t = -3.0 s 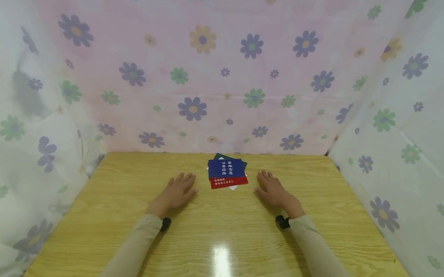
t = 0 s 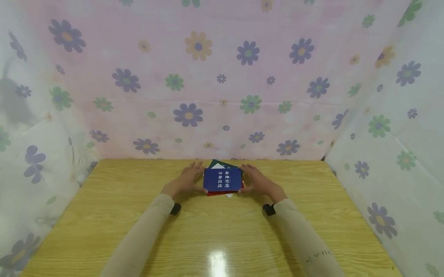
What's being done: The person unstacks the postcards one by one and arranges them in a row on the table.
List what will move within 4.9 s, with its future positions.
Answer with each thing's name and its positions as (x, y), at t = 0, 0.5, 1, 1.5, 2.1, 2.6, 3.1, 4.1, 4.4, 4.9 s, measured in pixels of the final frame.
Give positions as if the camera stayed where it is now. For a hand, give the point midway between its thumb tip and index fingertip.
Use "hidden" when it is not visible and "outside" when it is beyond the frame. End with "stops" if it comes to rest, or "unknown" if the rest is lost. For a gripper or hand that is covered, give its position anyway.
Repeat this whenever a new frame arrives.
blue postcard: (223, 179) (221, 190) (218, 203) (223, 212) (224, 206) (224, 204) (224, 207) stops
left hand: (202, 179) (200, 189) (196, 203) (201, 211) unknown
right hand: (234, 179) (233, 189) (230, 201) (236, 210) (236, 206) (236, 203) (237, 206) stops

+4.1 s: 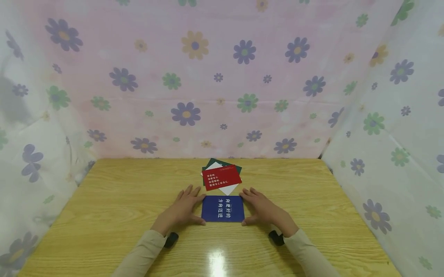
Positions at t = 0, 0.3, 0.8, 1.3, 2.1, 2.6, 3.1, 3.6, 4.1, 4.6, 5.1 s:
red postcard: (221, 178) (221, 178) (221, 178) (221, 178) (221, 178) (221, 178) (221, 175) (220, 174) (220, 174) (217, 184) (210, 198)
right hand: (237, 209) (236, 209) (237, 207) (237, 208) (240, 194) (239, 182) (232, 173) (231, 173) (230, 173) (230, 181) (226, 192)

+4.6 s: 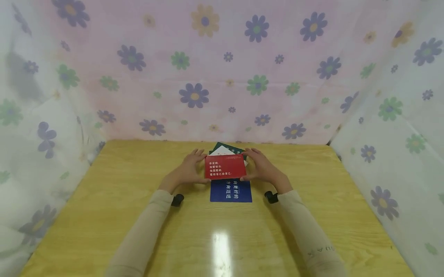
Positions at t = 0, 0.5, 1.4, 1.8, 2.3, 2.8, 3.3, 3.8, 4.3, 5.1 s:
red postcard: (225, 167) (219, 178) (202, 187) (196, 189) (188, 188) (189, 188) (189, 188) (189, 188) (189, 188) (198, 190)
left hand: (204, 167) (195, 177) (180, 185) (173, 187) (167, 186) stops
right hand: (237, 166) (233, 177) (218, 187) (210, 188) (203, 187) (203, 188) (204, 188) (204, 188) (204, 188) (236, 171)

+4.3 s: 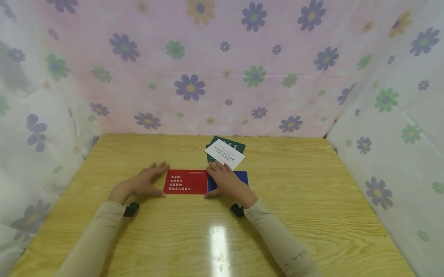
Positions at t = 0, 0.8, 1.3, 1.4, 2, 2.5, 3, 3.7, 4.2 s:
red postcard: (186, 182) (196, 180) stops
right hand: (201, 182) (233, 164) (234, 162) (233, 162) (233, 160) (237, 159) (239, 159) (241, 156) (242, 157)

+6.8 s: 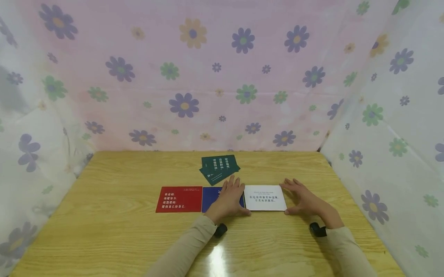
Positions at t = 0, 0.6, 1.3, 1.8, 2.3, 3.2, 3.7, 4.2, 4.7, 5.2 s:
white postcard: (265, 198) (264, 198) (264, 198) (263, 199) (263, 198) (256, 199) stops
dark green postcard: (219, 164) (219, 164) (219, 164) (219, 164) (219, 164) (219, 164) (219, 164) (217, 163) (211, 164) (210, 164)
right hand: (277, 199) (277, 198) (277, 198) (276, 198) (276, 198) (268, 196) (235, 175) (221, 166) (214, 167) (217, 165)

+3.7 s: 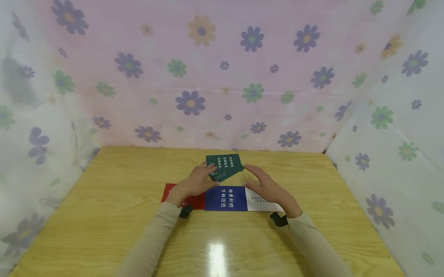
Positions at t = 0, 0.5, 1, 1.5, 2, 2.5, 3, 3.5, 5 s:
dark green postcard: (224, 163) (223, 163) (217, 164) (217, 165) (218, 165) (218, 166) (219, 164) (217, 164) (223, 178)
left hand: (213, 174) (196, 162) (197, 168) (199, 169) (199, 170) (199, 170) (199, 168) (199, 165) (199, 179)
right hand: (239, 174) (226, 165) (218, 166) (221, 163) (225, 162) (227, 164) (228, 162) (228, 161) (237, 177)

